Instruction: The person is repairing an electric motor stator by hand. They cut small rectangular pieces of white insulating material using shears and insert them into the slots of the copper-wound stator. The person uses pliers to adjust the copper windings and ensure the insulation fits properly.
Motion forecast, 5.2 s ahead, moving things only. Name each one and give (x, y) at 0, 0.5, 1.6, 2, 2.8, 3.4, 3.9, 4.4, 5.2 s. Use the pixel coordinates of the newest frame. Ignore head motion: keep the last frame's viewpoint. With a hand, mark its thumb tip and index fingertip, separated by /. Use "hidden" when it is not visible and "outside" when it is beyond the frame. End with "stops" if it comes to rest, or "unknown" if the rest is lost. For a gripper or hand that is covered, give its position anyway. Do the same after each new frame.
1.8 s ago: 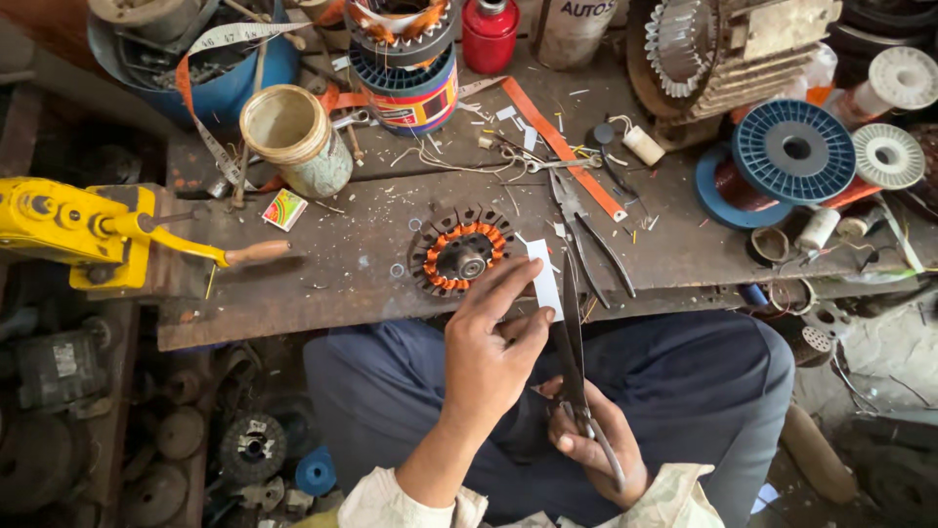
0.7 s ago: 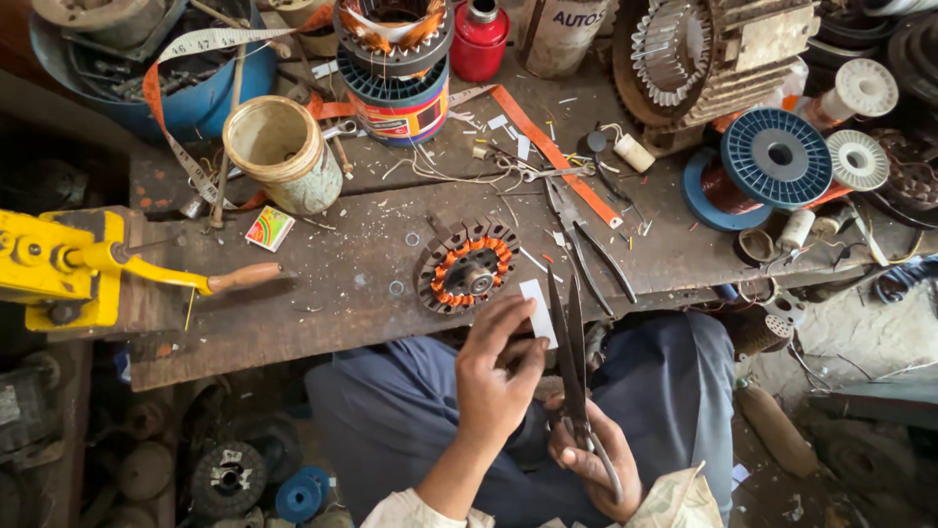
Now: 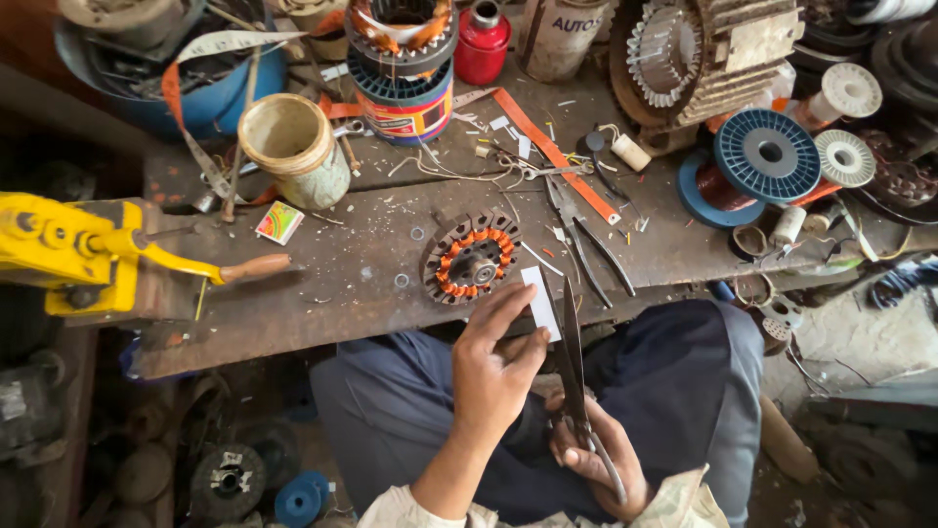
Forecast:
large metal shears: (576, 386) (568, 402) (567, 388) (594, 382) (622, 379) (550, 406) (432, 367) (405, 360) (414, 356)
white insulation strip: (541, 304) (529, 303) (536, 292) (575, 312) (618, 305) (421, 327) (353, 276) (375, 267) (399, 279)
left hand: (545, 330)/(531, 286) (533, 333)/(519, 288) (541, 322)/(529, 276) (578, 345)/(567, 297) (621, 334)/(616, 287) (414, 349)/(406, 335) (344, 299)/(341, 279) (348, 289)/(345, 283) (373, 297)/(372, 291)
right hand: (566, 459)/(549, 404) (558, 470)/(544, 413) (554, 456)/(546, 411) (574, 458)/(565, 403) (595, 440)/(584, 399) (547, 481)/(537, 422) (445, 428)/(437, 391) (420, 423)/(416, 388) (428, 420)/(421, 387)

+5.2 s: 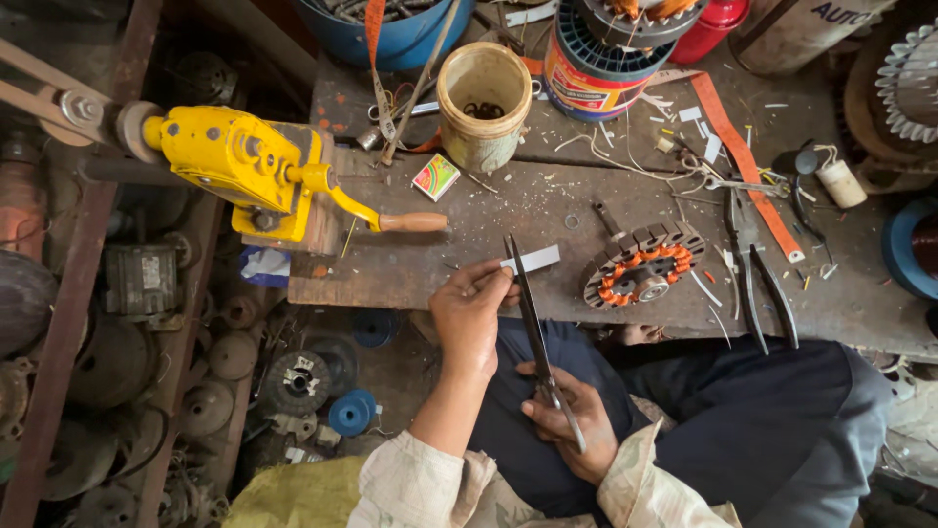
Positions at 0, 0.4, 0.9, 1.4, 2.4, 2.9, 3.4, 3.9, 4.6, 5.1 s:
large metal shears: (539, 349) (536, 345) (786, 307) (810, 249) (845, 266) stops
small white insulation piece: (509, 265) (508, 264) (516, 312) (598, 382) (676, 404) (664, 390) (686, 380) (714, 393) (690, 405) (667, 419)
left hand: (505, 272)/(502, 264) (506, 271)/(504, 263) (508, 316)/(507, 302) (590, 395)/(573, 365) (659, 397)/(658, 389) (657, 389)/(651, 387) (673, 392)/(667, 372) (703, 388)/(699, 383) (672, 402)/(671, 391) (653, 419)/(650, 407)
right hand: (527, 411)/(521, 372) (526, 410)/(522, 374) (731, 371)/(790, 343) (825, 301)/(857, 265) (685, 414)/(702, 408) (671, 402)/(670, 393) (701, 389)/(709, 381) (721, 400)/(739, 392) (697, 416)/(715, 402) (673, 439)/(683, 423)

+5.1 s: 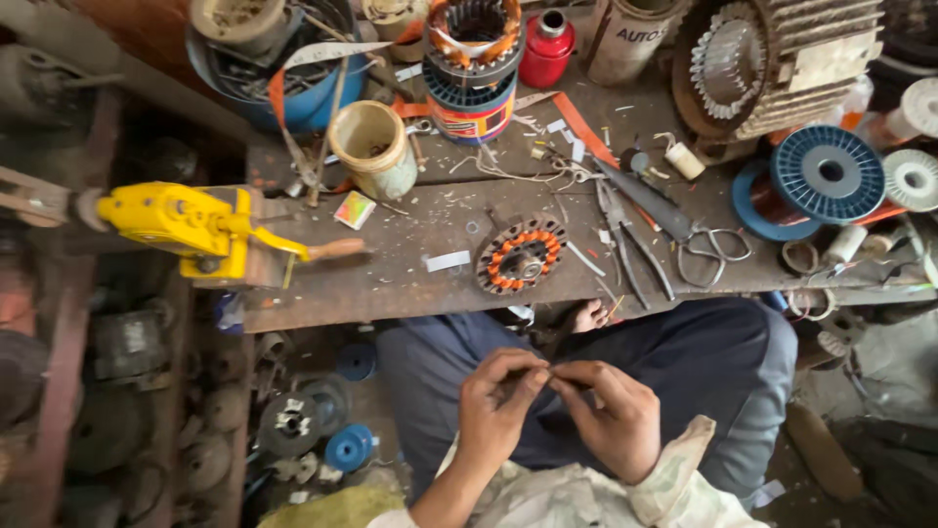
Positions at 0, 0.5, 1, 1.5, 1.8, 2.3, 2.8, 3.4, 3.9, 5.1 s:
copper-wound stator with shaft: (522, 257) (522, 257) (522, 257) (526, 257) (528, 251) (526, 255) (529, 261) (535, 255) (548, 254) (554, 253)
small white insulation piece: (551, 370) (547, 362) (549, 339) hidden hidden hidden hidden hidden hidden (563, 253)
left hand: (542, 373)/(541, 364) (542, 364)/(543, 361) (539, 336)/(535, 331) (532, 273)/(501, 226) (531, 263)/(517, 218) (527, 270)/(537, 226) (525, 264)/(509, 234) (523, 280)/(532, 250) (532, 276)/(547, 249) (552, 281)/(559, 263)
right hand: (556, 384)/(557, 369) (561, 389)/(560, 365) (551, 351)/(558, 332) (570, 273)/(569, 259) (551, 262)/(543, 238) (562, 261)/(552, 247) (565, 266)/(551, 248) (565, 264)/(555, 247) (572, 255)/(577, 245) (569, 257)/(569, 246)

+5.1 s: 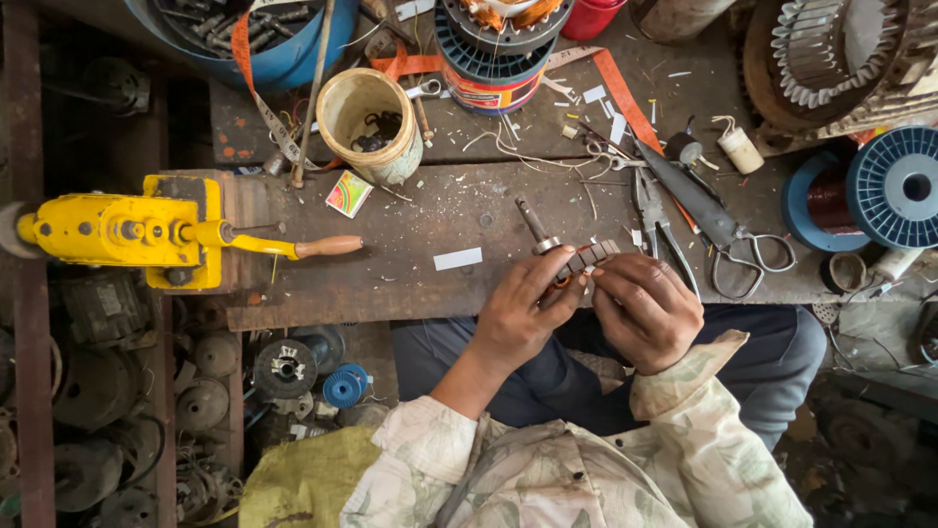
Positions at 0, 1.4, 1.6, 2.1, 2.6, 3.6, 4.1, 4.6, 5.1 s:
copper-wound stator with shaft: (577, 264) (585, 260) (579, 270) (571, 276) (574, 277) (583, 316) (583, 316) (582, 318) (575, 309)
left hand: (571, 294)/(583, 281) (566, 282)/(574, 265) (559, 283)/(559, 244) (571, 288)/(561, 251) (573, 290)/(566, 258) (576, 344)/(580, 304) (571, 353)/(587, 314) (571, 349)/(584, 317) (570, 330)/(580, 295)
right hand: (598, 279)/(602, 273) (596, 285)/(600, 267) (619, 281)/(638, 250) (584, 290)/(597, 249) (583, 292)/(599, 259) (590, 330)/(623, 308) (605, 325)/(624, 319) (606, 322)/(624, 324) (587, 316)/(616, 294)

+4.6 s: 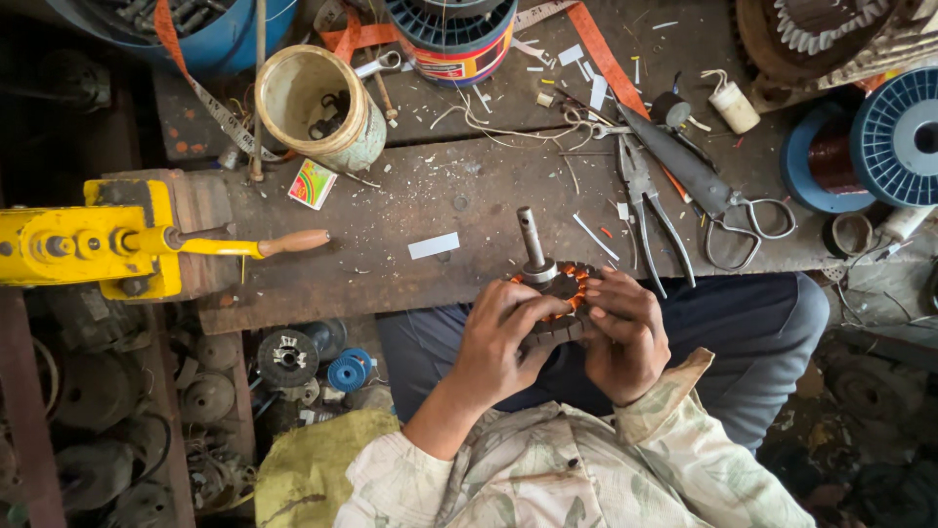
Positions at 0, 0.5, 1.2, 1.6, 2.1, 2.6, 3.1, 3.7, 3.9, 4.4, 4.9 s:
copper-wound stator with shaft: (557, 307) (549, 299) (533, 257) (527, 240) (532, 253) (491, 278) (464, 272) (502, 250) (508, 248) (503, 250) (511, 247)
left hand: (549, 339)/(559, 306) (546, 320)/(552, 284) (535, 274)/(532, 232) (525, 254)/(519, 205) (531, 260)/(512, 218) (511, 323)/(464, 271) (444, 267)/(452, 241) (499, 274)/(515, 218) (507, 268)/(514, 226) (510, 262)/(514, 232) (512, 265)/(521, 227)
right hand: (582, 311)/(600, 312) (562, 304)/(590, 281) (558, 265)/(557, 259) (565, 270)/(539, 238) (552, 253)/(562, 210) (511, 317)/(521, 276) (533, 381)/(520, 363) (522, 264)/(530, 251) (521, 264)/(526, 252) (527, 263)/(525, 253) (529, 264)/(522, 254)

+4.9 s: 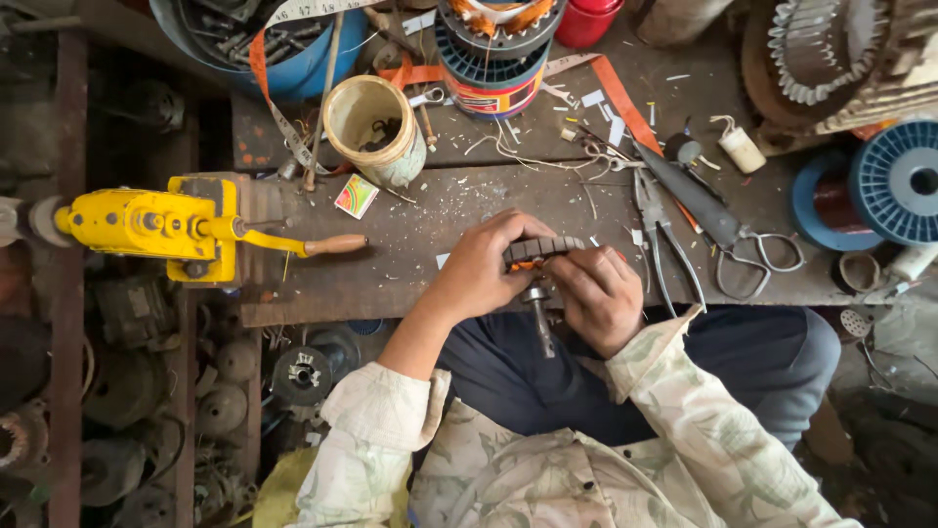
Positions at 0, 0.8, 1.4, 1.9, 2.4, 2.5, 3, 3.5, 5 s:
copper-wound stator with shaft: (539, 254) (528, 253) (538, 246) (539, 248) (541, 247) (544, 246) (541, 248) (534, 252) (535, 272)
left hand: (540, 272)/(550, 236) (530, 264)/(520, 249) (519, 259)/(528, 234) (528, 259)/(528, 244) (534, 267)/(537, 252) (533, 268)/(537, 251) (537, 266)/(533, 252) (541, 269)/(530, 230) (538, 286)/(536, 254)
right hand: (554, 272)/(550, 259) (546, 265)/(547, 254) (547, 258)/(550, 245) (555, 266)/(551, 252) (561, 264)/(557, 253) (561, 263)/(557, 251) (561, 271)/(560, 254) (560, 269)/(560, 258) (559, 280)/(572, 272)

